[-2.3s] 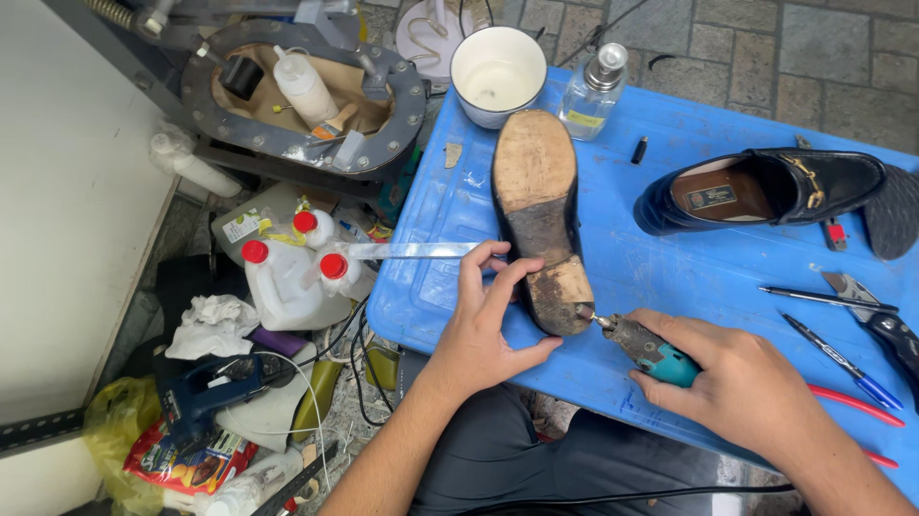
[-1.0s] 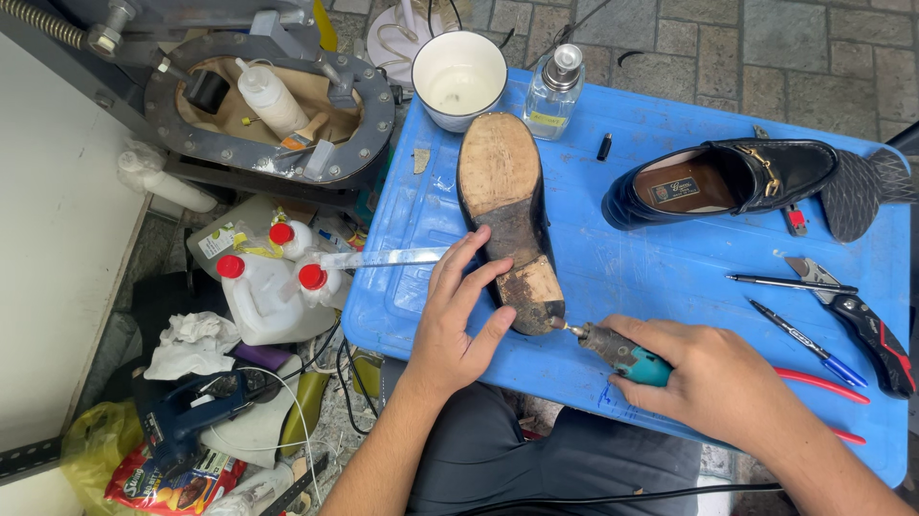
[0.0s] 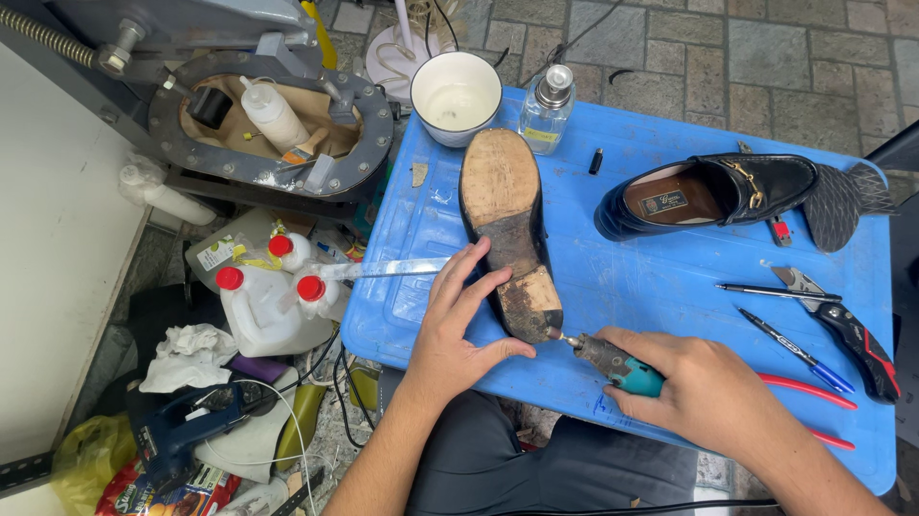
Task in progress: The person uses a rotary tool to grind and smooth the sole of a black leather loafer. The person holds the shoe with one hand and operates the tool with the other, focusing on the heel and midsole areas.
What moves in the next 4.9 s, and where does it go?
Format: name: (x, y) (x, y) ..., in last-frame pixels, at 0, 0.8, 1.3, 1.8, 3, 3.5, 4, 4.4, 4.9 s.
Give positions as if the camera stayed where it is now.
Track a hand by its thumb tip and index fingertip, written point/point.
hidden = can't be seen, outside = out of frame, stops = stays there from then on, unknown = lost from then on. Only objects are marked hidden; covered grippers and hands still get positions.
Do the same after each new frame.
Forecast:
teal corded rotary tool: (643, 378) (640, 376) (642, 376) (640, 376) (637, 356) (636, 354) (632, 354) (637, 353) (644, 362)
right hand: (604, 397)/(594, 328) (605, 396)/(594, 325) (606, 395)/(599, 326) (606, 396)/(598, 327) (602, 372)/(594, 304) (603, 371)/(590, 304) (602, 373)/(587, 306) (604, 371)/(593, 303) (613, 382)/(600, 309)

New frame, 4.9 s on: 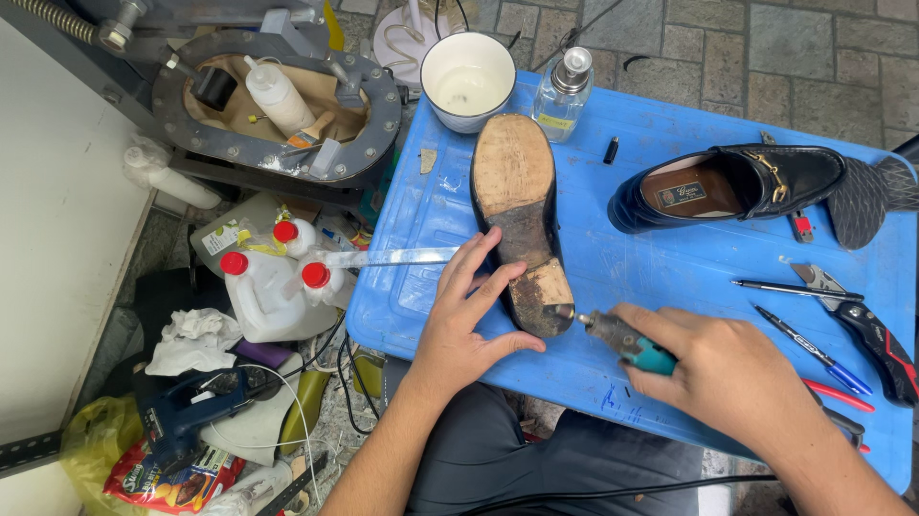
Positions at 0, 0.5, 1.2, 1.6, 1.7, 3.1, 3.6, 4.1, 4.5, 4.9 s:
black leather loafer with worn tan sole: (520, 224) (521, 224) (520, 223) (521, 221) (519, 222) (484, 264) (483, 265) (483, 266) (484, 265) (489, 284)
teal corded rotary tool: (658, 358) (650, 370) (645, 383) (643, 389) (648, 387) (694, 344) (691, 338) (688, 344) stops
left hand: (545, 352)/(526, 268) (545, 353)/(524, 269) (545, 353)/(524, 269) (544, 352)/(522, 268) (546, 352)/(520, 267) (541, 320)/(557, 246) (555, 339)/(551, 247) (555, 335)/(552, 245) (555, 332)/(553, 245) (580, 327)/(552, 242)
right hand: (624, 379)/(613, 303) (617, 387)/(610, 317) (613, 396)/(603, 328) (611, 403)/(604, 332) (614, 403)/(607, 329) (654, 357)/(648, 291) (654, 353)/(649, 287) (656, 359)/(646, 290) (660, 364)/(649, 294) (653, 351)/(663, 288)

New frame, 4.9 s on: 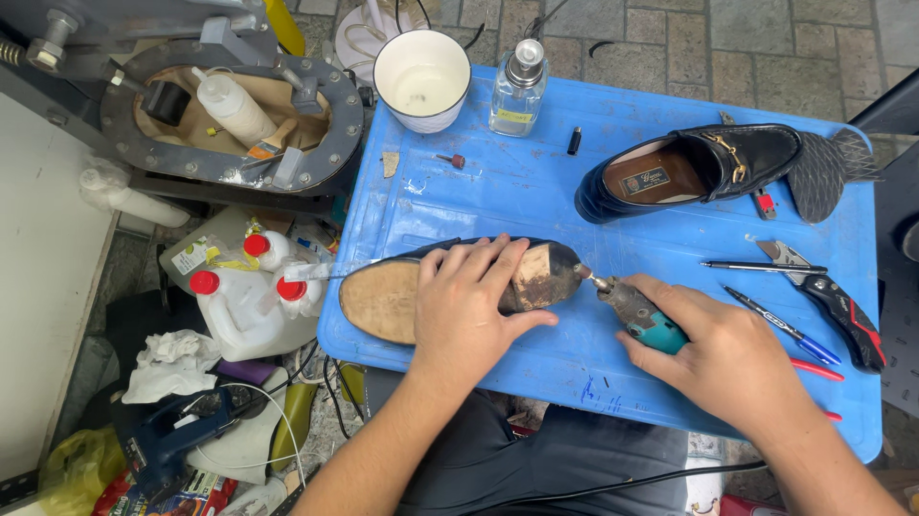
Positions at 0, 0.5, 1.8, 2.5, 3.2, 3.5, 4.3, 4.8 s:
black leather loafer with worn tan sole: (459, 288) (460, 306) stops
teal corded rotary tool: (662, 335) (642, 344) (636, 347) (631, 348) (638, 346) (635, 355) (651, 345) (640, 365)
right hand: (625, 344)/(630, 280) (609, 351)/(625, 288) (599, 350)/(622, 295) (599, 354)/(615, 294) (600, 348)/(624, 292) (604, 359)/(620, 300) (616, 354)/(633, 294) (602, 371)/(618, 311)

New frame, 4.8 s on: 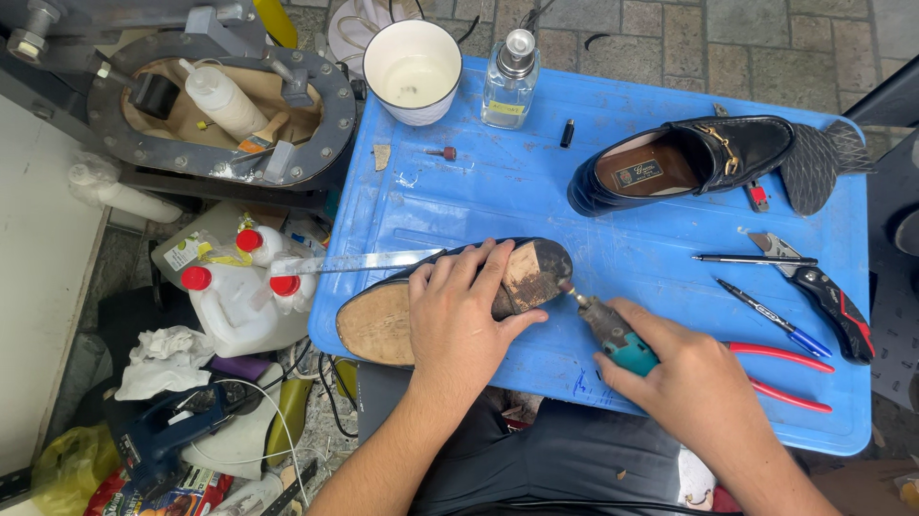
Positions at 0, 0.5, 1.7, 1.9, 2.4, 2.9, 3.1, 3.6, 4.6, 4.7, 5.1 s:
teal corded rotary tool: (635, 357) (632, 357) (621, 359) (628, 353) (624, 361) (606, 379) stops
right hand: (597, 364)/(613, 303) (599, 361)/(617, 299) (587, 365)/(607, 305) (589, 357)/(612, 298) (583, 347)/(592, 301) (591, 372)/(589, 308) (589, 366)/(584, 305) (588, 367)/(581, 305) (593, 363)/(583, 303) (597, 360)/(589, 303) (588, 364)/(580, 302)

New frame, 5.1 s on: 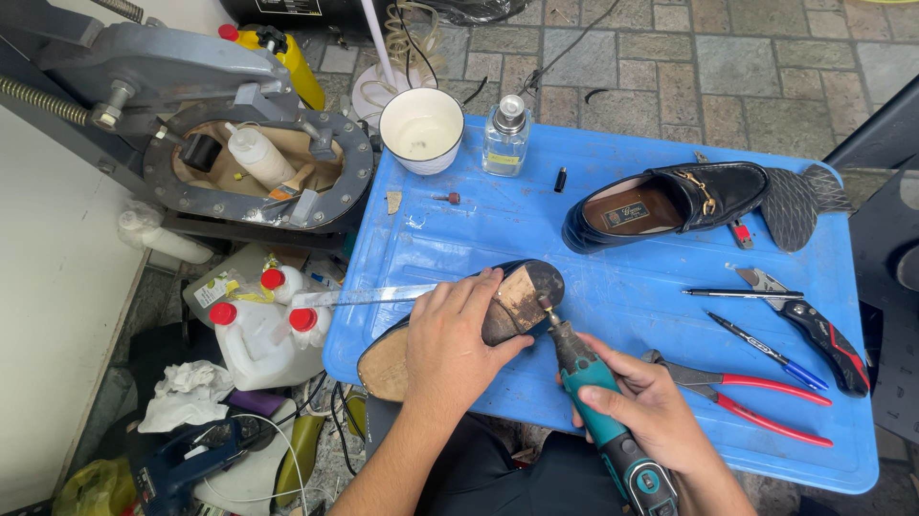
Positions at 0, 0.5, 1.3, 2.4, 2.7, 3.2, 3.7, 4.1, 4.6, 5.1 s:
teal corded rotary tool: (599, 401) (596, 399) (599, 396) (598, 392) (597, 388) (602, 390) (615, 383) stops
right hand: (583, 391)/(575, 333) (583, 387)/(574, 331) (584, 388)/(575, 332) (587, 381)/(579, 328) (585, 380)/(579, 327) (592, 381)/(585, 328) (602, 371)/(595, 315) (595, 372)/(588, 316) stops

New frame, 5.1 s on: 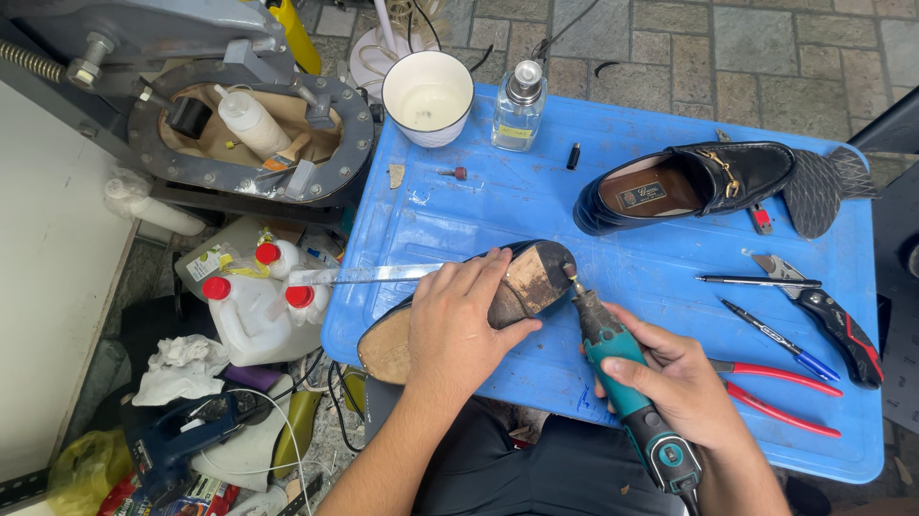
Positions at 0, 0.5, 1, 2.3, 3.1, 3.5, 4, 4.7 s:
teal corded rotary tool: (622, 373) (621, 368) (619, 365) (612, 392) (605, 399) (612, 390) (606, 396) (597, 400)
right hand: (608, 365)/(602, 304) (607, 360)/(603, 304) (603, 355)/(597, 300) (600, 385)/(592, 325) (589, 391)/(580, 331) (597, 385)/(592, 324) (590, 390)/(585, 331) (580, 397)/(573, 336)

